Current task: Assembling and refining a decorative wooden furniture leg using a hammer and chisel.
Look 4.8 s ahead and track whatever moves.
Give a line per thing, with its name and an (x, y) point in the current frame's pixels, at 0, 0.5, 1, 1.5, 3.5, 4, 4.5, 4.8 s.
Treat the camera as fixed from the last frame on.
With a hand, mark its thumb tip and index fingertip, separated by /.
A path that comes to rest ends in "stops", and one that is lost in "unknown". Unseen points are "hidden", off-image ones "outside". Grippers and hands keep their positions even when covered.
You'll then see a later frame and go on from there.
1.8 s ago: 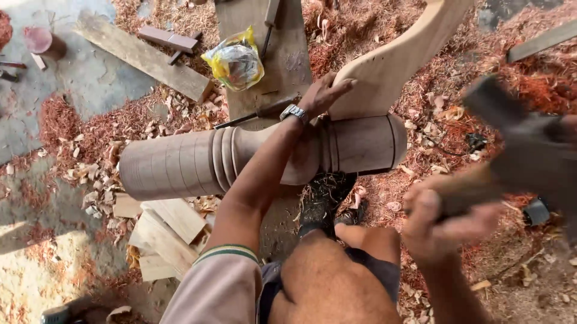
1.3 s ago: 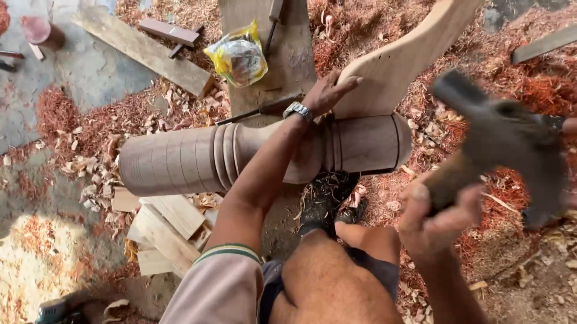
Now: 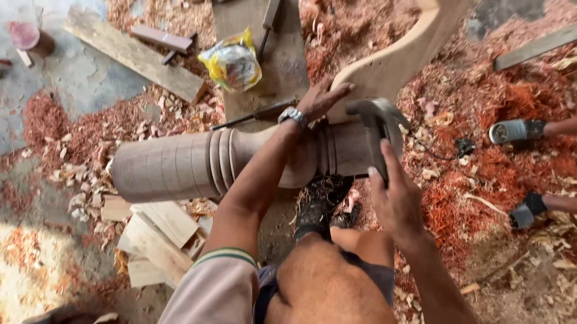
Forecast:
claw hammer: (375, 135) (370, 135) (368, 137) (359, 139) hidden hidden hidden (371, 246)
left hand: (347, 91)/(346, 87) (348, 93)/(342, 90) (349, 91)/(344, 85) (346, 94)/(339, 91) (247, 77)/(249, 79) (256, 75)/(255, 74) (248, 79)/(254, 80) (307, 105)/(315, 93)
right hand: (375, 172)/(392, 142) (372, 172)/(386, 142) (370, 171)/(385, 141) (362, 174)/(373, 147) unknown

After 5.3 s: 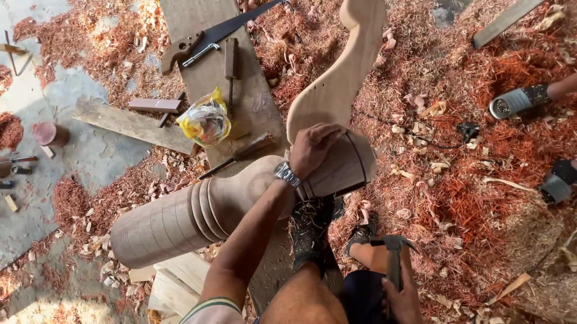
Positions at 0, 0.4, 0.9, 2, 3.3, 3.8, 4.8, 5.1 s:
claw hammer: (394, 259) (408, 229) (411, 191) (384, 151) (499, 168) (530, 196) (534, 207) (382, 146)
left hand: (338, 135)/(341, 128) (336, 136)/(337, 130) (337, 138)/(340, 132) (338, 142)/(340, 135) (327, 109)/(312, 88) stops
right hand: (384, 278)/(404, 255) (394, 259)/(420, 235) (401, 234)/(424, 202) (380, 195)/(396, 161) (425, 204)/(466, 194) (430, 216)/(466, 193) (426, 211)/(453, 197) (380, 190)/(390, 159)

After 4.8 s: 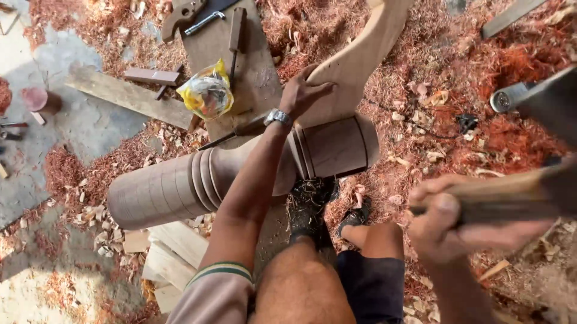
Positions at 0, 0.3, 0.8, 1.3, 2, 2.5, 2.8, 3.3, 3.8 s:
claw hammer: (532, 189) (387, 125) (377, 127) (379, 124) (457, 147) (434, 133) (373, 133) (372, 133) (370, 140)
right hand: (426, 190)/(454, 178) (382, 169)/(394, 139) (374, 167)/(384, 136) (378, 164)/(392, 136) (398, 177)/(426, 158) (391, 169)/(399, 156) (374, 170)/(388, 140) (372, 171)/(387, 143) (372, 173)/(384, 147)

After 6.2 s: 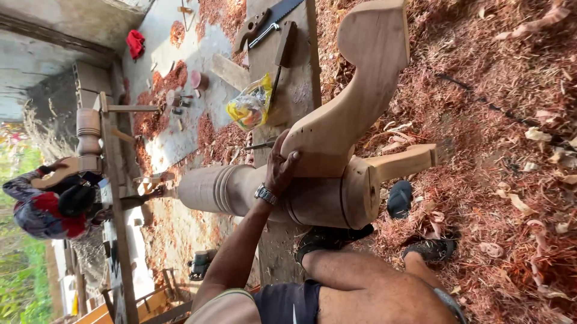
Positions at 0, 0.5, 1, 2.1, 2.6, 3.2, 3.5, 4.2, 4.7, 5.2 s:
claw hammer: hidden hidden (453, 274) (362, 166) (383, 166) (370, 171) (369, 225) (335, 262) (298, 227) (303, 192)
left hand: (300, 152)/(291, 130) (273, 151)/(289, 137) (282, 132)/(299, 125) (274, 119)/(278, 113) (276, 105)/(281, 106) (259, 106)/(262, 102) (248, 130)/(245, 116) (300, 158)/(305, 153) (295, 160)/(302, 153) (303, 161)/(307, 156)

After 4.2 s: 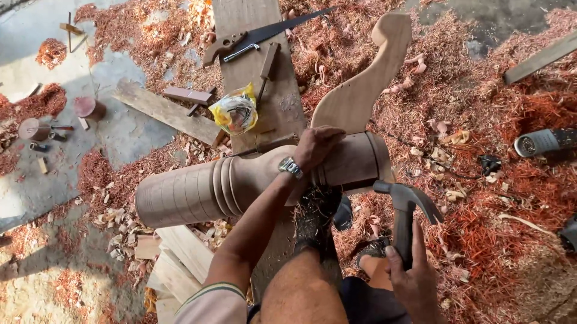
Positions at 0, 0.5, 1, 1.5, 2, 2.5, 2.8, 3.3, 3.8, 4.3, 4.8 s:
claw hammer: (404, 216) (404, 167) (372, 153) (369, 146) (366, 150) (366, 149) (490, 196) (487, 189) (467, 187) (435, 163) (386, 155)
left hand: (340, 136)/(342, 132) (342, 135)/(344, 130) (343, 138)/(344, 135) (342, 138)/(343, 135) (342, 138)/(344, 134) (339, 144)/(343, 141) (320, 107)/(321, 110) (332, 104)/(325, 120) (332, 103)/(326, 117) (332, 104)/(327, 117) (334, 105)/(332, 116)
right hand: (390, 247)/(419, 221) (389, 204)/(417, 171) (370, 184)/(380, 152) (369, 179)/(378, 148) (368, 183)/(377, 152) (368, 182)/(378, 151) (423, 209)/(467, 198) (417, 210)/(431, 197) (395, 193)/(400, 191) (392, 181)/(397, 169) (369, 182)/(374, 171)

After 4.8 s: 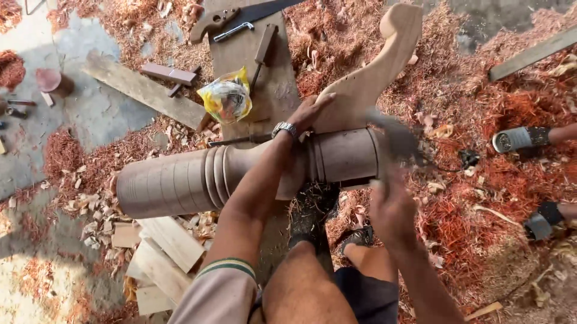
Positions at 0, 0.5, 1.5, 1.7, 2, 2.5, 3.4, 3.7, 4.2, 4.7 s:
claw hammer: (389, 153) (361, 148) (365, 144) (423, 139) (370, 136) (374, 139) (415, 189) (395, 191) (384, 179) (359, 144)
small metal nail: hidden hidden hidden hidden hidden hidden hidden hidden (303, 124) (321, 136)
left hand: (333, 96)/(329, 107) (331, 94)/(325, 107) (334, 96)/(328, 106) (334, 96)/(330, 104) (331, 98)/(328, 107) (332, 99)/(328, 104) (270, 97)/(267, 95) (272, 117)/(263, 112) (295, 124)/(300, 115) (313, 137)/(313, 134)
right hand: (371, 180)/(377, 169) (357, 180)/(370, 150) (362, 171)/(373, 145) (392, 171)/(398, 166) (368, 168)/(385, 140) (367, 172)/(387, 144) (400, 216)/(425, 195) (384, 220)/(405, 195) (375, 209)/(397, 183) (353, 178)/(370, 145)

